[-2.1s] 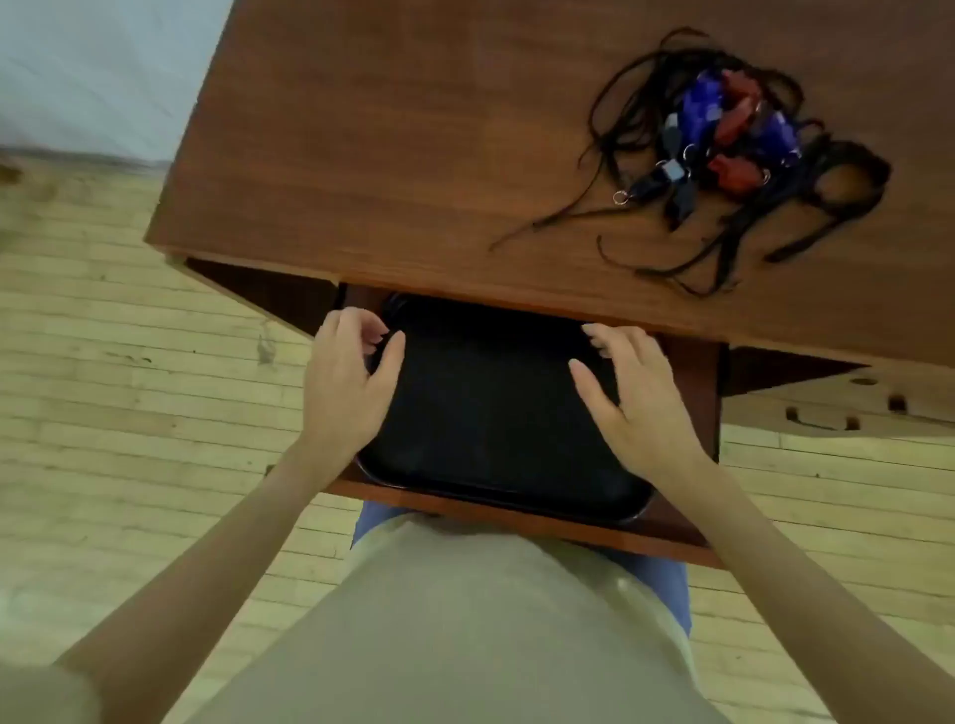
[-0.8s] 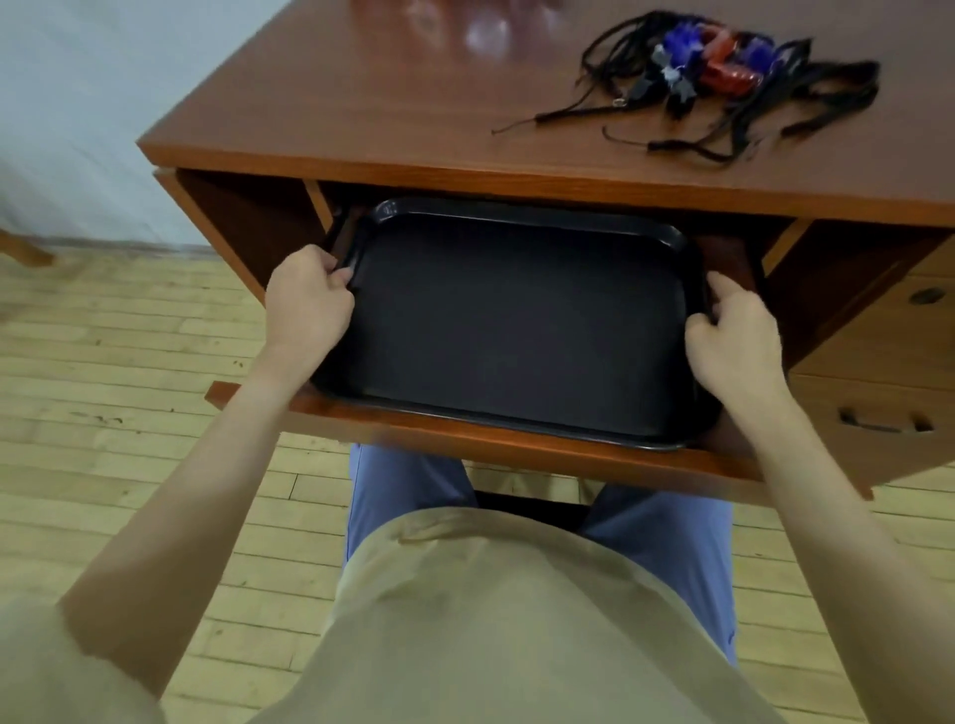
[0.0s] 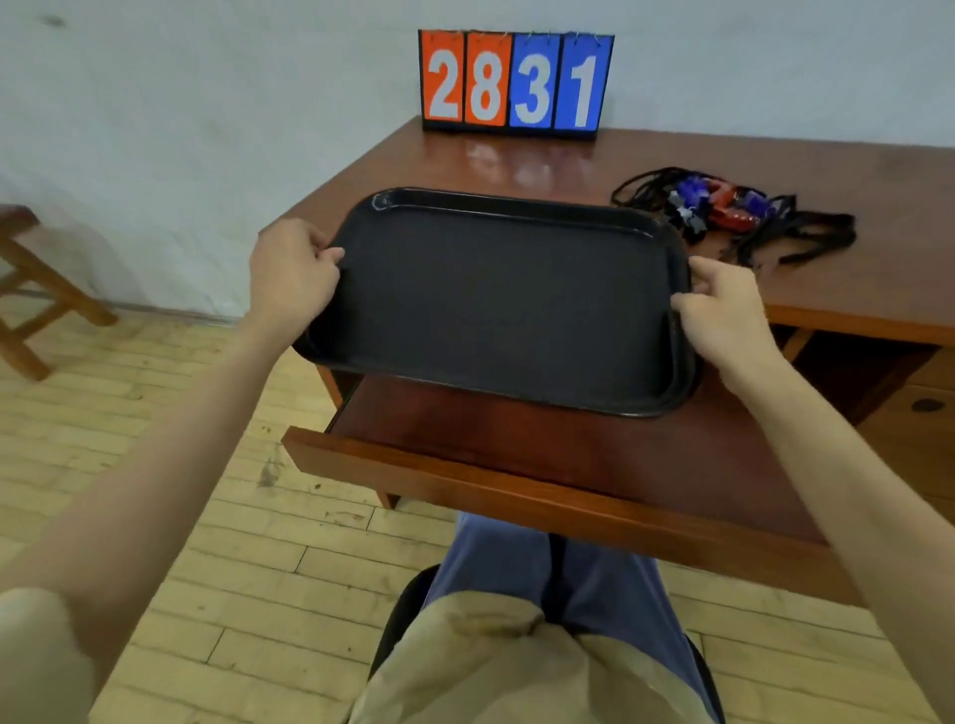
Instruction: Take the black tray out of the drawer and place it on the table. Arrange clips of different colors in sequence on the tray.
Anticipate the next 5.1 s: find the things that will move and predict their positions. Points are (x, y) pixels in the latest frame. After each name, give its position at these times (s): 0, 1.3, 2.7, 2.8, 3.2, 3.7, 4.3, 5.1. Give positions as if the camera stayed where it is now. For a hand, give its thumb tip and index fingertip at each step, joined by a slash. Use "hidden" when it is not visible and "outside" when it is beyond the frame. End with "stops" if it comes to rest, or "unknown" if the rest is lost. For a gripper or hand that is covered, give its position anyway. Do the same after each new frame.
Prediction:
black plastic tray: (500, 302) (491, 191) stops
black whistle with ring: hidden hidden (684, 211) (685, 211) (656, 163) (547, 141) (443, 152) (434, 164)
black whistle with ring: (694, 227) (694, 227) (694, 227) (694, 227) (695, 231) (617, 199) (529, 163) (496, 163)
left hand: (336, 243)/(331, 250) (385, 177)/(390, 179) (695, 209)/(669, 221) (692, 210)/(676, 220) (652, 155)/(651, 172) (545, 134)/(551, 142) (441, 153)/(440, 151) (443, 169)/(433, 156)
right hand: (673, 297)/(649, 275) (610, 205)/(608, 184) (725, 167)/(715, 165) (724, 167)/(715, 169) (687, 213)/(707, 230) (638, 173)/(653, 173) (531, 137)/(524, 139) (502, 161)/(493, 152)

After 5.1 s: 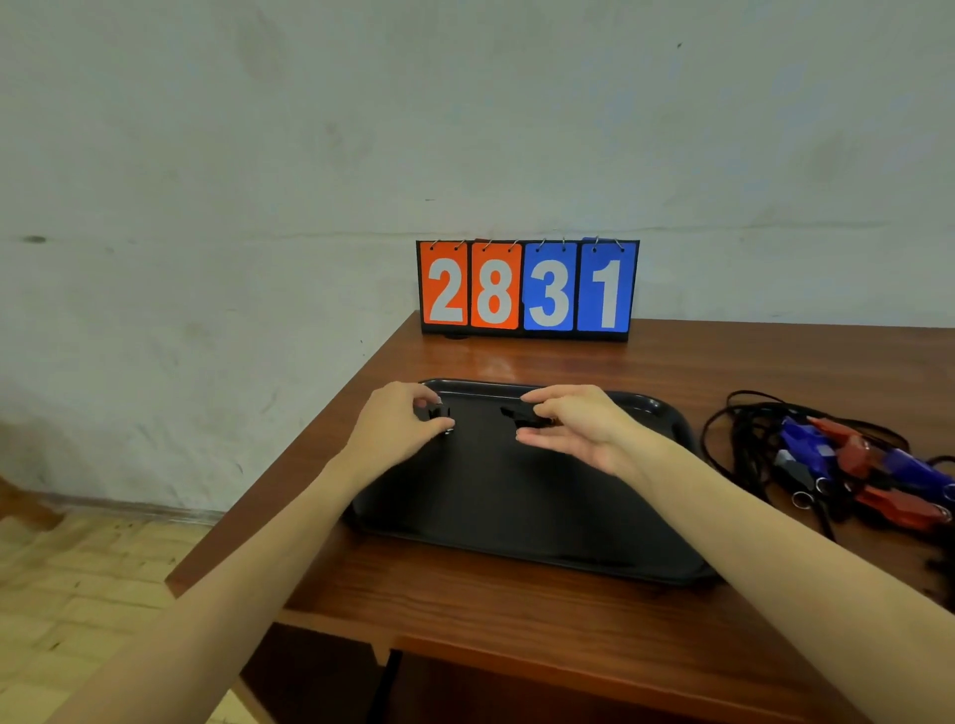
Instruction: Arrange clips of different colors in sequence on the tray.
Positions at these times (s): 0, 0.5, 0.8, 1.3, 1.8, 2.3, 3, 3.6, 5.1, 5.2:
black whistle with ring: (525, 418) (500, 412) (477, 404) (464, 404) stops
black whistle with ring: (792, 475) (792, 475) (792, 475) (792, 475) (792, 475) (792, 475) (792, 475) (792, 475) (570, 428) (537, 438)
red whistle with ring: (900, 509) (900, 509) (900, 509) (900, 509) (900, 509) (900, 509) (900, 509) (900, 509) (762, 422) (686, 434)
left hand: (451, 416)/(437, 395) (436, 412)/(439, 387) (429, 405)/(433, 388) (431, 411)/(436, 384) (430, 406)/(433, 385) (427, 399)/(430, 379) (453, 376)/(457, 358) (775, 460)/(771, 441) (588, 437)/(565, 416) (551, 448)/(532, 429)
right hand: (534, 415)/(519, 400) (507, 410)/(504, 399) (482, 389)/(482, 407) (463, 411)/(473, 393) (444, 418)/(462, 400) (443, 417)/(467, 395) (664, 398)/(659, 392) (886, 412)/(873, 393) (764, 424)/(745, 409) (694, 435)/(673, 417)

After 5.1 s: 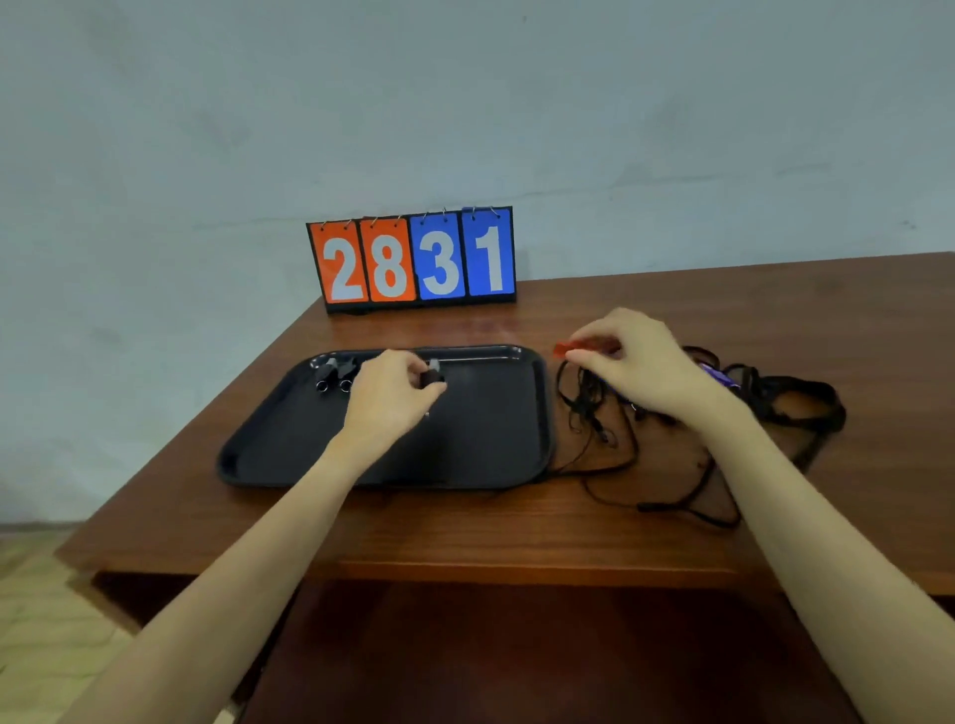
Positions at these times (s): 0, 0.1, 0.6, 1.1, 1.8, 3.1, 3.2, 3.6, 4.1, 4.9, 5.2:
black whistle with ring: (431, 376) (405, 389) (361, 412) (361, 413) (368, 394) (366, 380) (365, 374) stops
red whistle with ring: (573, 349) (514, 367) (426, 415) (421, 413) (413, 390) (425, 394) (418, 392) (400, 374) (381, 373) stops
left hand: (443, 381)/(428, 366) (413, 395)/(401, 381) (374, 412)/(353, 403) (361, 422)/(352, 391) (376, 394)/(373, 369) (368, 397)/(375, 381) (367, 393)/(375, 375) (344, 382)/(357, 351) (347, 388)/(360, 357) (352, 376)/(360, 353) (476, 374)/(487, 347)
right hand: (564, 348)/(558, 339) (511, 365)/(502, 353) (420, 406)/(411, 406) (428, 402)/(395, 384) (405, 410)/(406, 377) (420, 381)/(412, 366) (423, 387)/(406, 373) (414, 387)/(397, 365) (407, 383)/(373, 360) (511, 365)/(486, 333) (634, 330)/(607, 307)

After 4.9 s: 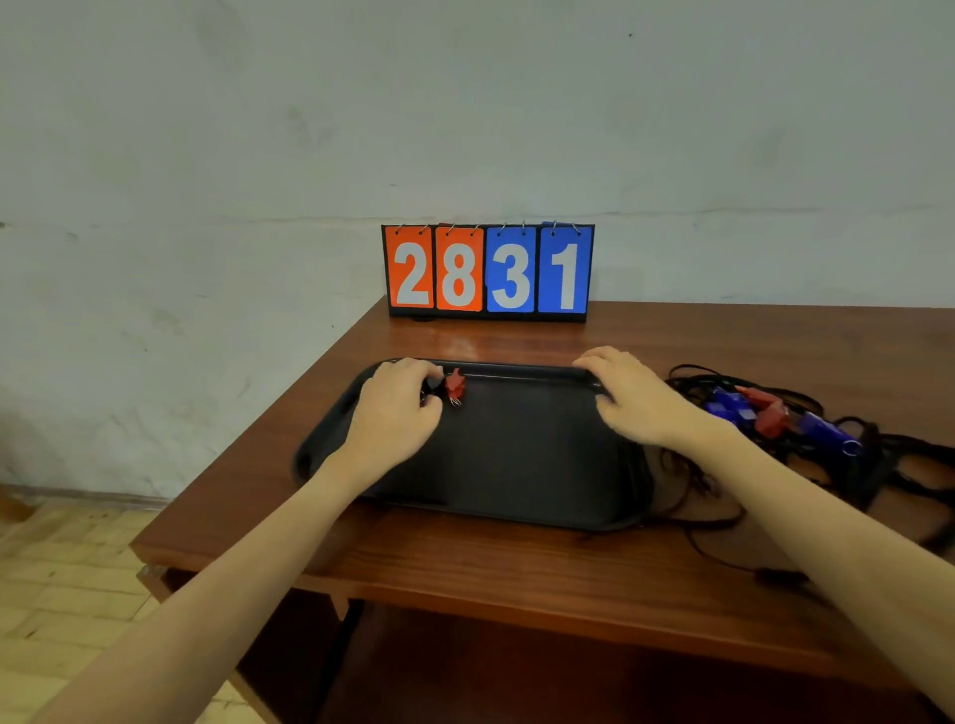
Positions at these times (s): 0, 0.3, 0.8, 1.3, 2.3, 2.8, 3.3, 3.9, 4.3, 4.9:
blue whistle with ring: (722, 412) (722, 412) (729, 423) (715, 413) (504, 434) (483, 447) (485, 443) (484, 468) (479, 444) (483, 445)
blue whistle with ring: (736, 402) (736, 402) (736, 402) (731, 407) (636, 402) (572, 422) (548, 426) (552, 447) (553, 430) (552, 432)
left hand: (434, 391)/(442, 367) (572, 403)/(583, 375) (741, 417)/(725, 413) (737, 439)/(715, 396) (515, 409)/(515, 400) (483, 410)/(478, 410) (499, 435)/(481, 414) (495, 455)/(468, 421) (495, 447)/(479, 416) (467, 450)/(484, 428)
right hand: (600, 395)/(573, 358) (742, 371)/(711, 343) (756, 388)/(735, 373) (736, 402)/(725, 394) (625, 394)/(619, 375) (566, 427)/(565, 407) (541, 438)/(545, 406) (546, 465)/(535, 406) (555, 435)/(554, 417) (548, 453)/(542, 404)

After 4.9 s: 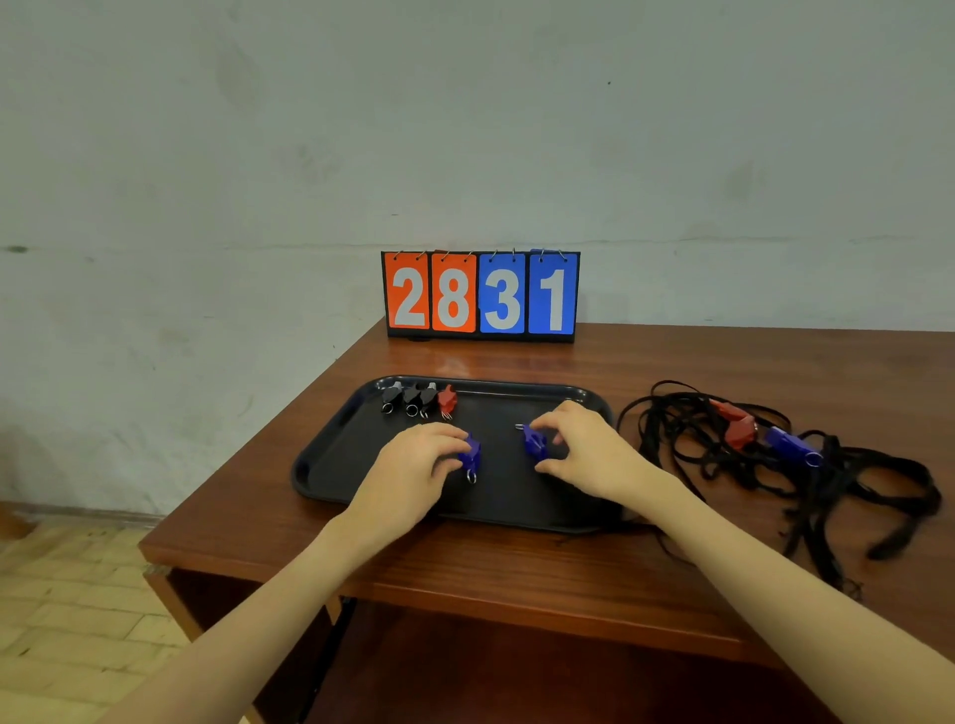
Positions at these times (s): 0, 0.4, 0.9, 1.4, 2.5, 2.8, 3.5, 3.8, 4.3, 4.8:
blue whistle with ring: (470, 455) (470, 451) (469, 436) (470, 410) (467, 399) stops
blue whistle with ring: (536, 443) (524, 444) (531, 438) (500, 412) (488, 399) stops
red whistle with ring: (740, 431) (740, 431) (740, 431) (740, 431) (740, 431) (741, 430) (744, 426) (732, 422) (671, 387) (519, 431)
blue whistle with ring: (791, 448) (791, 448) (791, 448) (791, 448) (791, 448) (791, 447) (791, 444) (784, 442) (785, 415) (628, 413)
left hand: (455, 459)/(471, 439) (479, 459)/(481, 433) (456, 445)/(470, 417) (470, 415)/(471, 417) (465, 391)/(465, 366) (557, 411)/(557, 383) (765, 434)/(745, 429) (750, 438)/(726, 427) (682, 387)/(667, 367) (526, 427)/(513, 418)
right hand: (531, 462)/(526, 417) (543, 448)/(523, 425) (513, 452)/(512, 423) (514, 427)/(492, 402) (532, 411)/(519, 376) (710, 390)/(687, 367) (816, 425)/(796, 420) (788, 441)/(793, 432) (773, 421)/(781, 399) (639, 410)/(627, 397)

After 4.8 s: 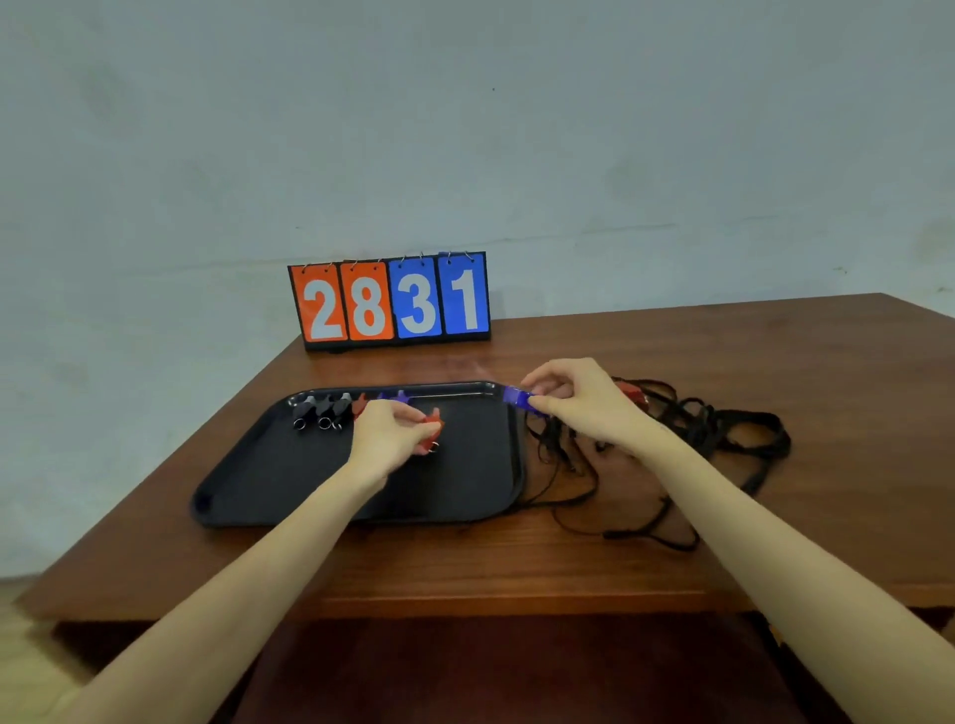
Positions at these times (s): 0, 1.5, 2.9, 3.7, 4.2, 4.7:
red whistle with ring: (431, 430) (424, 429) (421, 412) (419, 399) stops
blue whistle with ring: (521, 400) (457, 432) (439, 404) stops
left hand: (434, 425)/(423, 418) (423, 431)/(433, 416) (415, 424)/(427, 390) (410, 429)/(423, 397) (433, 449)/(446, 428) (439, 461)/(450, 447)
right hand: (530, 396)/(520, 385) (531, 418)/(517, 405) (439, 410)/(442, 399) (457, 423)/(437, 400) (568, 390)/(572, 374) (616, 389)/(603, 386)

